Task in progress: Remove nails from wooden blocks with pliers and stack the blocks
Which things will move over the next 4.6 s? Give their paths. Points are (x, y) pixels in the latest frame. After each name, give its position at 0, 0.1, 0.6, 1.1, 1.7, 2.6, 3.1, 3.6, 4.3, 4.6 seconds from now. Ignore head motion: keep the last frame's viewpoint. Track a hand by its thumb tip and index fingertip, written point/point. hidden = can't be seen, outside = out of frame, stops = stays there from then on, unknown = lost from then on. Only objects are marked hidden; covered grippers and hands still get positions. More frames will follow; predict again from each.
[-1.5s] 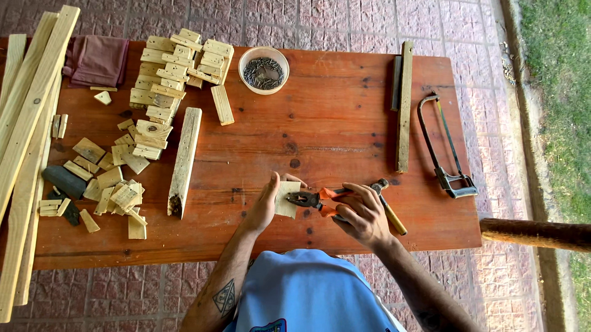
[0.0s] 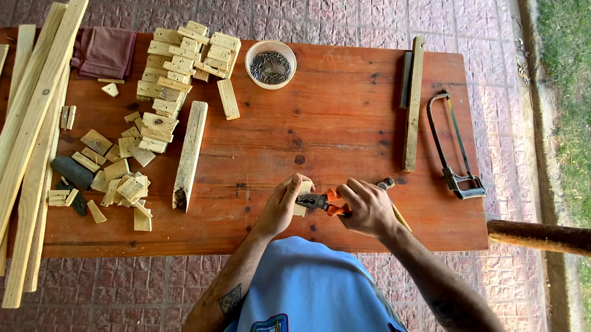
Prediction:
small flat wooden block: (301, 197) (302, 198) (301, 197) (293, 195) (286, 193) (291, 203) stops
left hand: (302, 177)/(319, 184) (300, 178)/(318, 186) (298, 174)/(315, 186) (281, 170)/(313, 189) (285, 172)/(292, 182) (276, 177)/(307, 175) (282, 181)/(308, 174) (281, 179)/(310, 193) (284, 181)/(297, 196) (282, 179)/(297, 196)
right hand: (337, 206)/(341, 197) (335, 206)/(343, 197) (338, 197)/(344, 189) (334, 208)/(346, 208) (328, 223)/(336, 225) (332, 218)/(339, 219) (341, 206)/(341, 194) (347, 213)/(334, 186) (344, 207)/(330, 186) (342, 207)/(329, 183)

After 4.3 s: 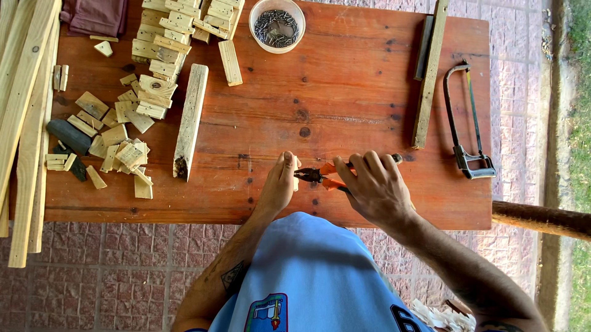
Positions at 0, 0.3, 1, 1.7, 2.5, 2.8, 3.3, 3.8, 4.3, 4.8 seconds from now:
orange-handled pliers: (326, 176) (324, 175) (326, 173) (325, 174) (343, 171) (328, 173) (325, 173) (326, 172) stops
small flat wooden block: (295, 174) (294, 174) (295, 173) (296, 174) (289, 163) (293, 167) (293, 167) (296, 166) (296, 167) (292, 163)
left hand: (287, 152)/(300, 168) (285, 150)/(300, 168) (286, 149)/(302, 168) (283, 151)/(302, 170) (284, 152)/(289, 157) (292, 153)/(289, 162) (291, 156)/(287, 167) (293, 158)/(290, 162) (295, 160)/(292, 163) (303, 163)/(289, 151)
right hand: (349, 181)/(335, 159) (347, 181)/(334, 156) (347, 177)/(335, 153) (346, 177)/(336, 156) (345, 184)/(361, 185) (343, 185)/(355, 188) (343, 178)/(356, 184) (344, 183)/(341, 156) (342, 181)/(346, 160) (344, 177)/(349, 161)

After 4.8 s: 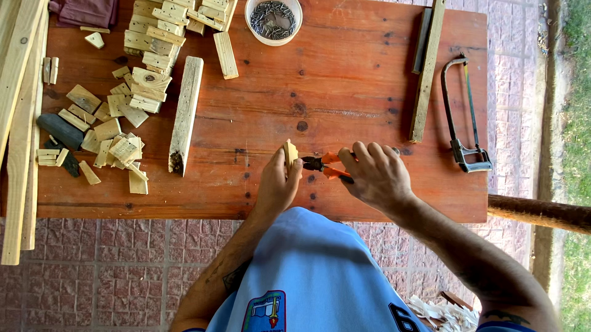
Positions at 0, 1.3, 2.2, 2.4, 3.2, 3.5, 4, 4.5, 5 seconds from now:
orange-handled pliers: (329, 165) (335, 176) (344, 165) (350, 164) (335, 171) (332, 172) (332, 172) (325, 191) (324, 193)
small flat wooden block: (291, 158) (296, 169) (290, 162) (294, 159) (295, 171) (296, 174) (294, 172) (288, 179) (282, 173)
left hand: (302, 157)/(287, 145) (298, 186)/(294, 157) (284, 158)/(297, 143) (302, 173)/(290, 140) (301, 187)/(300, 156) (299, 189)/(298, 159) (307, 189)/(298, 156) (303, 185)/(296, 173) (295, 176)/(292, 176)
right hand: (343, 171)/(349, 155) (355, 181)/(356, 165) (352, 179)/(365, 177) (352, 174)/(369, 178) (349, 183)/(361, 180) (350, 176)/(358, 178) (349, 177)/(348, 159) (327, 202)/(335, 184) (330, 207)/(332, 184)

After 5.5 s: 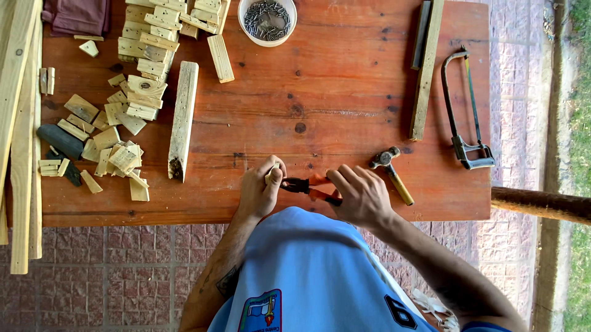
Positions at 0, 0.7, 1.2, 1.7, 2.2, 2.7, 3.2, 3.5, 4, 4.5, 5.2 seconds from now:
orange-handled pliers: (316, 187) (322, 186) (323, 182) (324, 185) (325, 183) (389, 151) (376, 130) (306, 68) (299, 84) (304, 166) (317, 164)
small flat wooden block: (272, 173) (278, 171) (276, 170) (278, 169) (278, 169) (183, 178) (183, 204) (163, 205) (129, 208) (95, 164) (95, 160)
left hand: (280, 169)/(283, 177) (287, 164)/(289, 173) (282, 157)/(291, 175) (287, 156)/(290, 173) (289, 158)/(293, 173) (190, 154)/(212, 158) (162, 187)/(180, 191) (155, 208)/(171, 211) (120, 207)/(113, 205) (92, 167)/(76, 160) (194, 123)/(180, 111)
right hand: (330, 195)/(329, 178) (340, 196)/(334, 179) (347, 184)/(338, 171) (342, 194)/(336, 177) (346, 193)/(339, 176) (401, 161)/(405, 141) (377, 145)/(389, 133) (302, 84)/(317, 86) (291, 100)/(307, 107) (300, 181)/(310, 183) (309, 184)/(318, 178)

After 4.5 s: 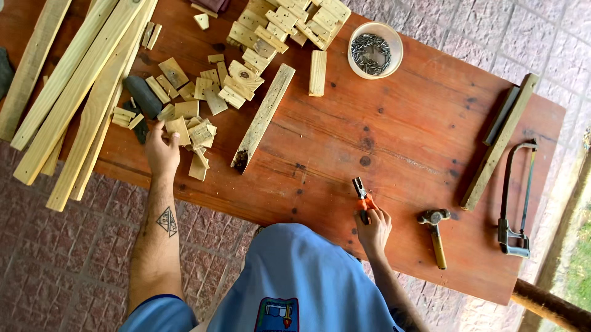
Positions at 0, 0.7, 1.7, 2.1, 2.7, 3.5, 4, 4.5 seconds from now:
orange-handled pliers: (365, 200) (372, 201) (371, 198) (372, 197) (379, 197) (390, 205) stops
long wooden strip with nailed blocks: (265, 48) (265, 48) (273, 38) (264, 48) (302, 140) (327, 165) stops
thin wooden sliver: hidden hidden hidden hidden (308, 69) (308, 69) (304, 67) (236, 112)
left hand: (176, 133)/(164, 122) (280, 124)/(272, 110) (258, 84)/(242, 60) (259, 87)/(237, 66) (278, 179)/(266, 156) (323, 171)/(304, 149) (304, 90)/(303, 81) (237, 126)/(231, 123)
right hand: (356, 213)/(366, 218) (358, 217)/(369, 214) (355, 215)/(368, 213) (356, 216)/(368, 213) (364, 215)/(375, 214) (373, 223)/(383, 221) stops

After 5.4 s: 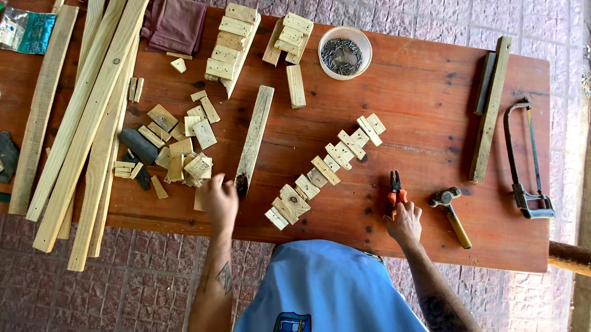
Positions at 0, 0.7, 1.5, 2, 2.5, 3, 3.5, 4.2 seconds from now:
orange-handled pliers: (396, 196) (398, 198) (434, 207) (436, 207) (435, 203) (447, 202) (436, 203) (441, 194)
long wooden strip with nailed blocks: (324, 172) (324, 172) (323, 193) stops
left hand: (229, 182)/(224, 176) (296, 147)/(284, 131) (335, 204)/(356, 175) (389, 211)/(396, 185) (399, 209)/(398, 187) stops
right hand: (382, 218)/(395, 213) (385, 218)/(397, 212) (431, 215)/(445, 214) (430, 200)/(436, 196) (430, 190)/(433, 186) (451, 193)/(448, 183) (445, 190)/(442, 183) (477, 182)/(463, 178)

